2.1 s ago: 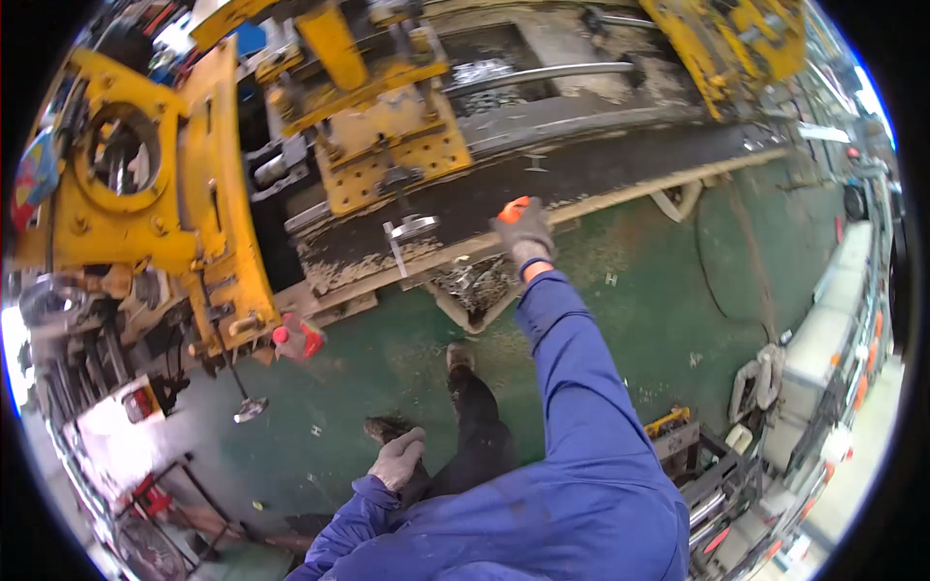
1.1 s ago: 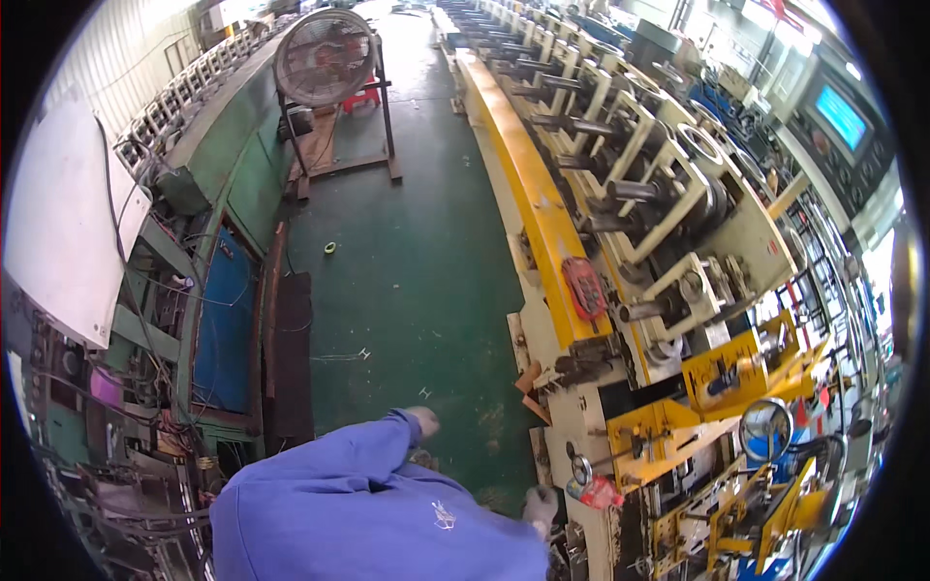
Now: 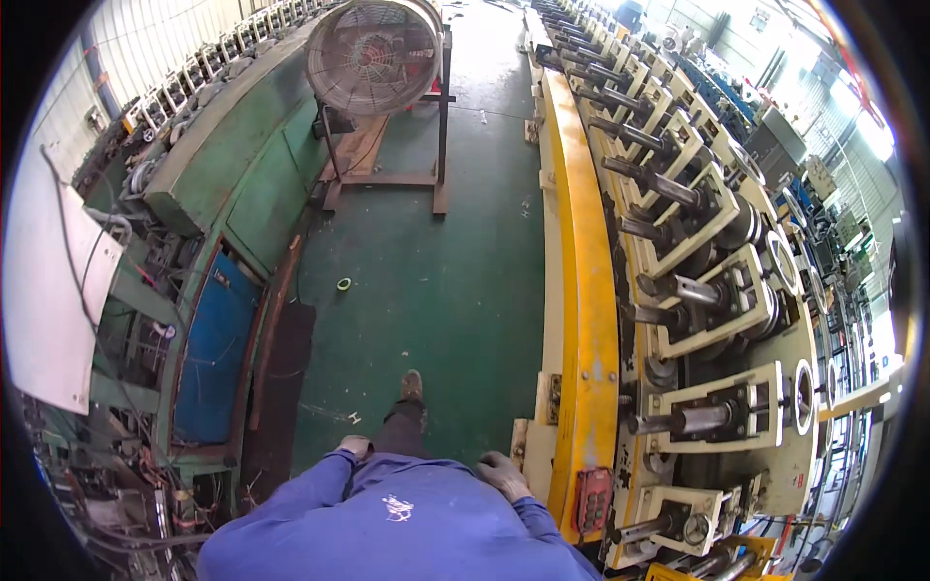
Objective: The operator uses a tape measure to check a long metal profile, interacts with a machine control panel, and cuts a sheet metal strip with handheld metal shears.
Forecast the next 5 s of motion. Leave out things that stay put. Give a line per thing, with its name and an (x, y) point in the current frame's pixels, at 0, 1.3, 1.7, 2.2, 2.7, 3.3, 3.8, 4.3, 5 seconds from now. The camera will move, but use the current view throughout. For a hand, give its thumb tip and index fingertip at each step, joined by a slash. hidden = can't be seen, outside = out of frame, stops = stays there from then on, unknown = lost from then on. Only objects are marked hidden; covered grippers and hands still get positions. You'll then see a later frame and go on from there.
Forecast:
left hand: (365, 443)/(364, 439) (453, 166)/(449, 172) (497, 99)/(496, 104) (471, 88)/(469, 93) (455, 68)/(452, 73) (454, 50)/(452, 54) (456, 34)/(455, 37) (456, 18)/(455, 20) (468, 14)/(467, 16)
right hand: (477, 461)/(482, 456) (533, 147)/(534, 148) (527, 114)/(528, 119) (518, 72)/(519, 77) (519, 76)/(521, 81) (507, 57)/(508, 60) (497, 29)/(496, 31) (498, 26)/(499, 29) (502, 16)/(502, 17)

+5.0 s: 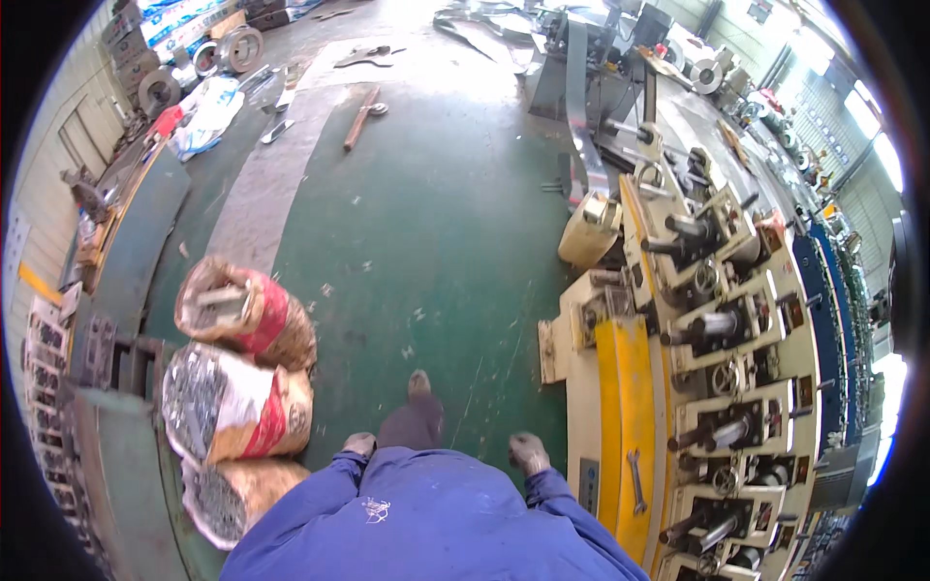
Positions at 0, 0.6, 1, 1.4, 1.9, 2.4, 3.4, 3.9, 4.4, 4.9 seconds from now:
silver metal shears: (552, 186) (552, 186) (552, 186) (552, 186) (552, 186) (552, 186) (545, 171) (527, 88) (509, 32) (517, 24)
left hand: (375, 440)/(375, 436) (413, 238)/(411, 240) (427, 189)/(421, 198) (495, 130)/(491, 135) (539, 98)/(536, 102) (508, 105)/(504, 107) (508, 109)/(501, 111) (512, 90)/(509, 94) (507, 33)/(504, 35) (496, 28)/(495, 30)
right hand: (514, 442)/(512, 443) (534, 312)/(532, 315) (538, 195)/(536, 199) (568, 204)/(569, 208) (587, 150)/(586, 155) (555, 165)/(555, 172) (532, 174)/(530, 179) (531, 98)/(530, 101) (508, 40)/(507, 41) (512, 28)/(512, 30)

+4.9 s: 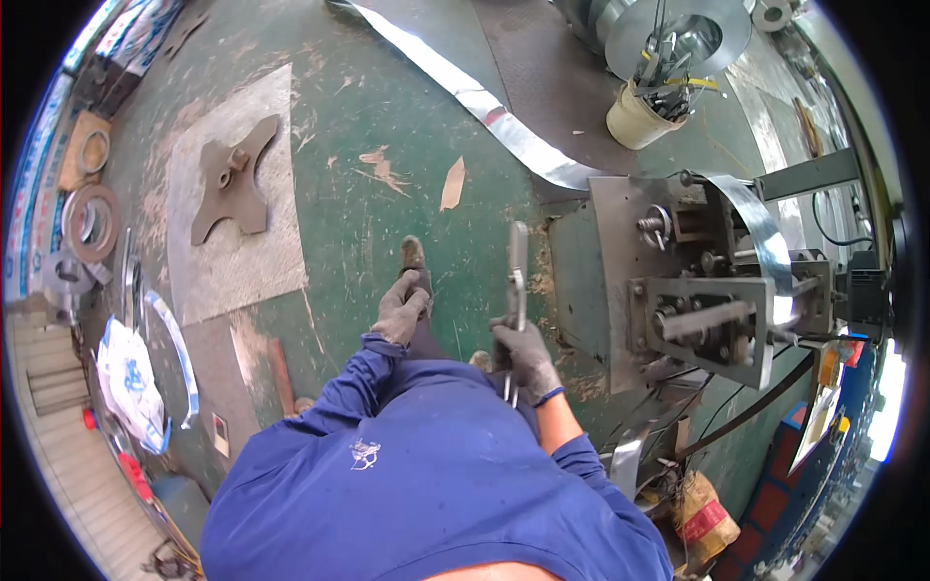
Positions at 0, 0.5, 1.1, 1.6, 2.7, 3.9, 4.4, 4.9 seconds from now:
silver metal shears: (517, 298) (535, 163) (529, 101) (516, 103) (516, 121) (516, 127) (519, 124) (509, 127)
long shiny sheet metal strip: (491, 112) (491, 112) (491, 112) (496, 128) (511, 127) stops
left hand: (425, 290)/(424, 275) (432, 105)/(430, 98) (484, 81)/(490, 77) (507, 105)/(514, 106) (530, 107)/(540, 100) stops
right hand: (496, 326)/(496, 324) (519, 169)/(514, 171) (519, 107)/(514, 107) (501, 107)/(495, 110) (502, 122)/(500, 124) (499, 126)/(499, 128) (501, 122)/(500, 125) (494, 128)/(496, 132)

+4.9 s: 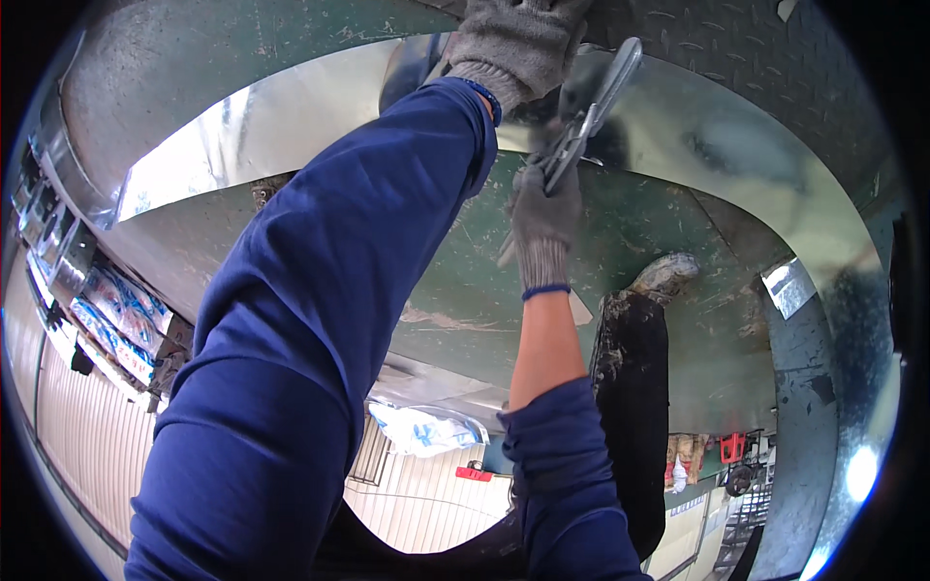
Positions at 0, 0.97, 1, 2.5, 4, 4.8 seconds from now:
silver metal shears: (575, 141) (575, 131) (577, 131) (591, 133) (573, 146) (600, 156)
long shiny sheet metal strip: (559, 106) (552, 107) (551, 108) (525, 94) (537, 103) (564, 109)
left hand: (574, 29)/outside (575, 31)/outside (566, 33)/outside (468, 47)/outside (480, 47)/outside (482, 53)/outside
right hand: (536, 170)/(546, 161) (544, 167)/(547, 163) (544, 169)/(546, 165) (562, 172)/(567, 170) (548, 180)/(550, 186) (556, 185)/(554, 193)

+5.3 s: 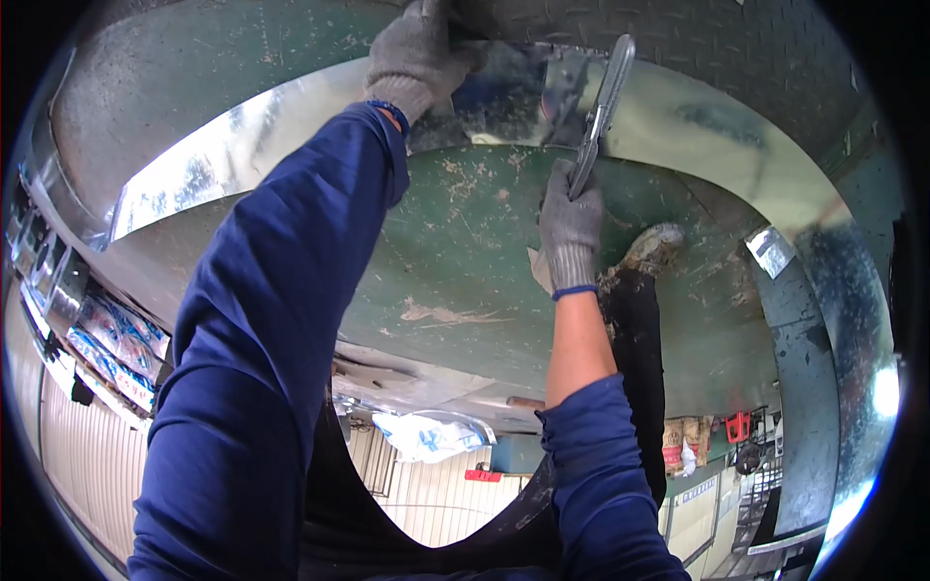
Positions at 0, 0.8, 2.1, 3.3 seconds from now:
silver metal shears: (593, 141) (594, 140) (581, 125) (570, 137)
right hand: (556, 162)/(558, 170) (559, 160)/(564, 166) (553, 159)/(557, 162) (524, 165)/(524, 169)

